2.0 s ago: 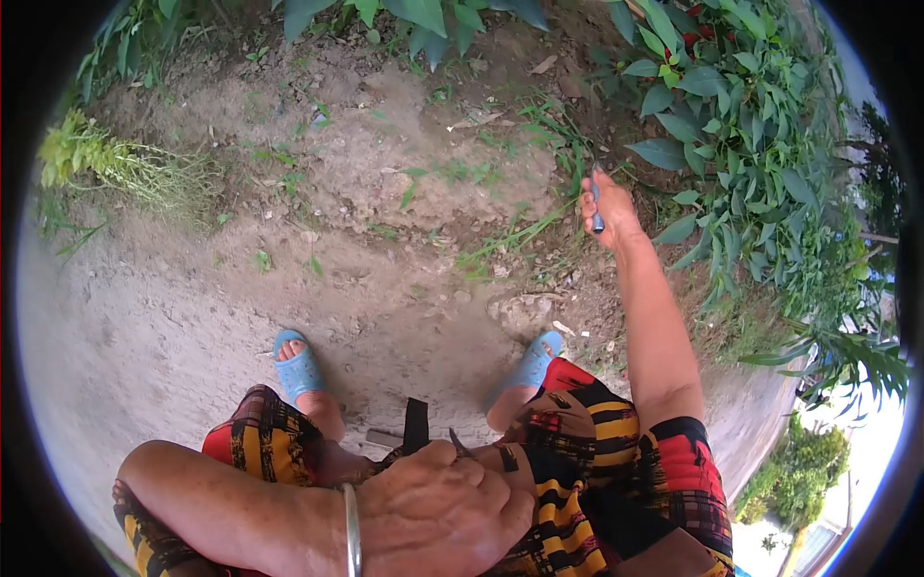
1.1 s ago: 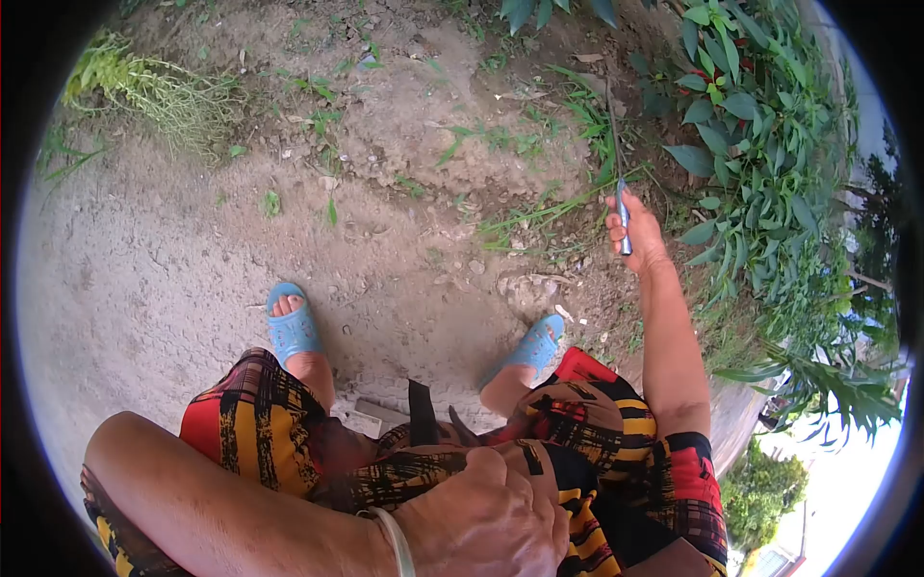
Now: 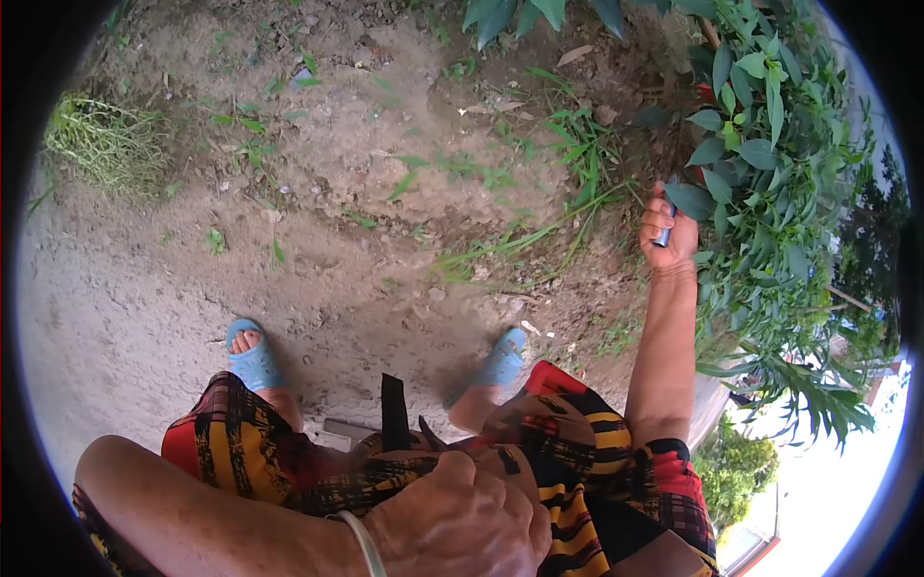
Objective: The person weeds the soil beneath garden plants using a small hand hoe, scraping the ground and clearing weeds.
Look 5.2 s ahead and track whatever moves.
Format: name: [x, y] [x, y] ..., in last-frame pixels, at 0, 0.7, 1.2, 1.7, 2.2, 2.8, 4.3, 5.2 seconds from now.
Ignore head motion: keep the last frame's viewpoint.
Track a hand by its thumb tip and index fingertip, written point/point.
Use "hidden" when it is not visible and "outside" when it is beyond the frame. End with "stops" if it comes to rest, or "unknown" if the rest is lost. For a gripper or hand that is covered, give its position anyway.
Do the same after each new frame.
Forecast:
small metal hand hoe: [673, 176] [625, 192] [641, 237] [671, 212] [663, 218] [604, 135] [667, 83] [606, 147]
left hand: [501, 541]/[512, 508] [502, 559]/[513, 529] [491, 574]/[506, 539] [468, 573]/[471, 544] [488, 550]/[479, 536] outside/[503, 545] [538, 540]/[543, 493] [530, 467]/[529, 417]
right hand: [672, 191]/[660, 187] [629, 223]/[610, 231] [643, 266]/[629, 273] [679, 217]/[662, 218] [671, 221]/[656, 226] [627, 198]/[608, 207] [673, 95]/[652, 111] [615, 164]/[611, 158]

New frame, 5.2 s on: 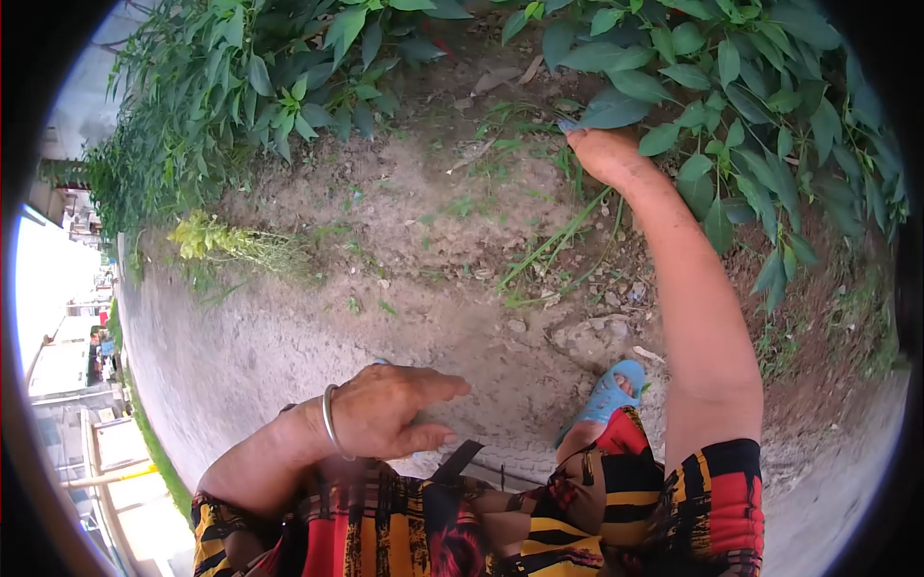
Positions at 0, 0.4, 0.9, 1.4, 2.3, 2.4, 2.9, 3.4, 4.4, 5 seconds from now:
small metal hand hoe: [557, 123] [543, 122] [527, 131] [522, 142] [505, 139] [515, 148] [505, 153] [512, 153] [518, 131] [501, 130]
left hand: [444, 440]/[459, 389] [411, 470]/[418, 417] [365, 488]/[364, 445] [366, 515]/[377, 471] [364, 518]/[373, 481] [364, 518]/[373, 481] [366, 518]/[375, 483] [363, 520]/[372, 488] [345, 523]/[360, 486] [358, 517]/[369, 482]
right hand: [570, 130]/[585, 128] [571, 146]/[585, 146] [553, 153]/[566, 154] [549, 177]/[565, 166] [534, 163]/[551, 162] [543, 176]/[560, 177] [537, 175]/[553, 177] [541, 175]/[558, 180] [556, 154]/[564, 170] [522, 149]/[543, 141]

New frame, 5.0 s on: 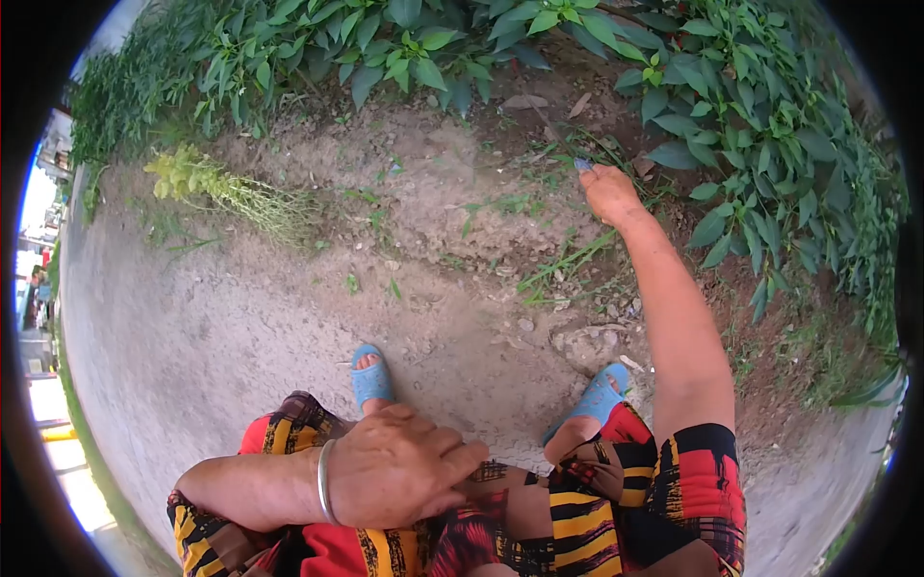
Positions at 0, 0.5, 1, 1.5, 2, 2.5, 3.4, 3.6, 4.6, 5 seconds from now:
small metal hand hoe: [569, 149] [560, 155] [596, 158] [590, 165] [595, 160] [597, 154] [607, 165] [583, 151] [593, 166] [572, 143]
left hand: [454, 501]/[475, 455] [448, 508]/[479, 459] [456, 509]/[477, 465] [434, 511]/[465, 462] [429, 511]/[462, 463] [432, 510]/[462, 459] [437, 510]/[468, 460] stops
right hand: [587, 169]/[597, 167] [586, 179]/[590, 193] [618, 182]/[623, 189] [612, 197]/[620, 190] [618, 192]/[623, 197] [620, 183]/[621, 195] [633, 193]/[631, 206] [605, 179]/[606, 191] [621, 199]/[622, 203] [596, 176]/[595, 184]

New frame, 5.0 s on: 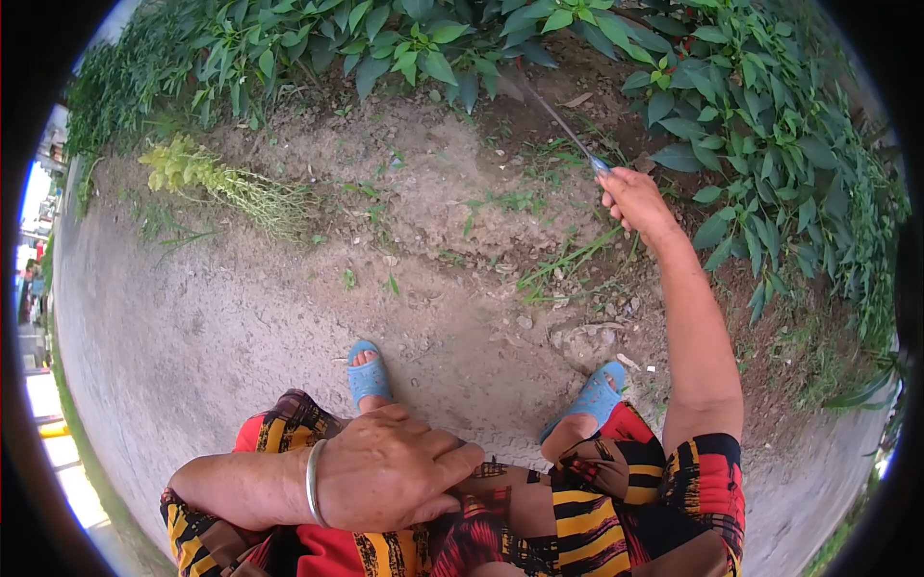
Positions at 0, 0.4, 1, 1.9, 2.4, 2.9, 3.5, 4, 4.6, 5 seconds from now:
small metal hand hoe: [577, 143] [542, 155] [542, 150] [588, 177] [553, 162] [571, 171] [629, 206] [682, 258] [642, 304] [713, 312]
left hand: [449, 506]/[473, 456] [441, 509]/[469, 457] [437, 510]/[462, 461] [421, 511]/[447, 462] [424, 507]/[453, 457] [441, 488]/[464, 440] [444, 400]/[464, 354] [383, 398]/[391, 359] [391, 408]/[394, 368] [405, 440]/[411, 401]
right hand: [602, 176]/[600, 184] [565, 176]/[570, 192] [564, 177]/[573, 182] [623, 208]/[628, 214] [583, 193]/[589, 201] [604, 202]/[609, 200] [651, 241]/[664, 228] [696, 300]/[693, 304] [649, 340]/[660, 328] [707, 349]/[713, 340]

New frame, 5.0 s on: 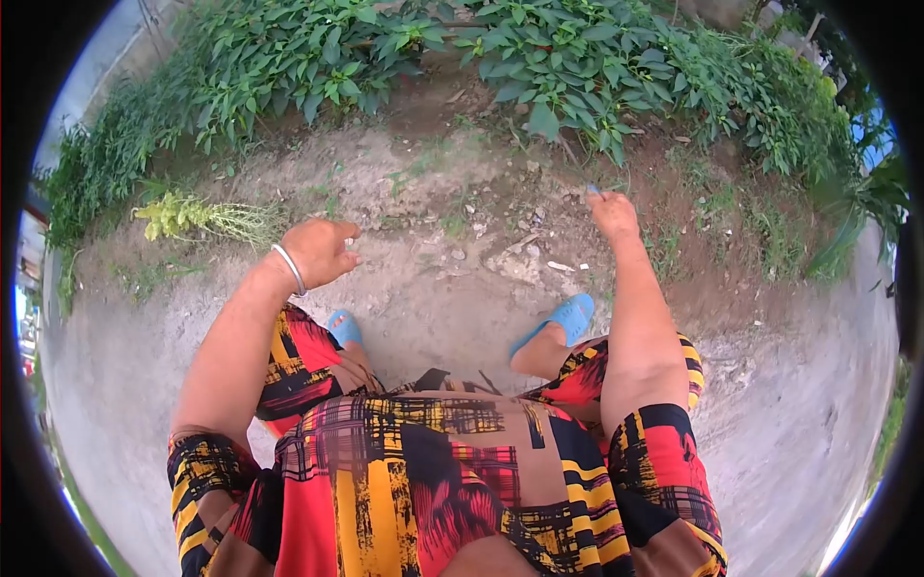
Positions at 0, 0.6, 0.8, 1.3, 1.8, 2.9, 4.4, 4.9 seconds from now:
small metal hand hoe: [582, 172] [519, 200] [503, 219] [518, 224] [572, 156] [542, 165] [592, 192] [579, 179]
left hand: [353, 260]/[355, 236] [411, 310]/[417, 280] [411, 308]/[416, 281] [412, 337]/[418, 305] [386, 312]/[409, 297] [380, 305]/[400, 292] [386, 336]/[424, 300] [414, 327]/[449, 294]
right hand: [589, 197]/[600, 197] [531, 237]/[542, 235] [514, 255]/[524, 252] [529, 250]/[545, 251] [562, 166]/[560, 172] [543, 168]/[539, 174] [586, 218]/[582, 226] [575, 197]/[569, 200]

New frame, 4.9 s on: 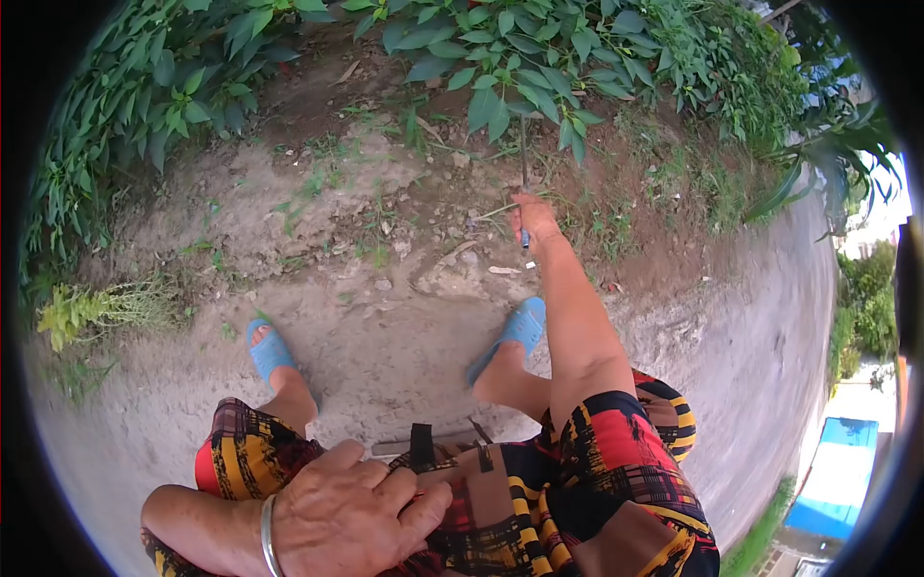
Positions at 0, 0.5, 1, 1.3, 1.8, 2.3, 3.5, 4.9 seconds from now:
small metal hand hoe: [524, 173] [555, 156] [548, 160] [550, 168] [545, 172] [523, 166] [538, 168] [532, 214]
left hand: [420, 545]/[444, 495] [418, 539]/[447, 485] [424, 532]/[447, 480] [423, 539]/[444, 487] [410, 543]/[433, 496] [416, 547]/[444, 495] [417, 557]/[448, 509] outside/[465, 549]
right hand: [520, 197]/[513, 201] [547, 165]/[541, 172] [540, 176]/[538, 180] [544, 190]/[544, 197] [543, 197]/[540, 203] [518, 184]/[512, 194] [538, 225]/[538, 209] [529, 249]/[528, 253]

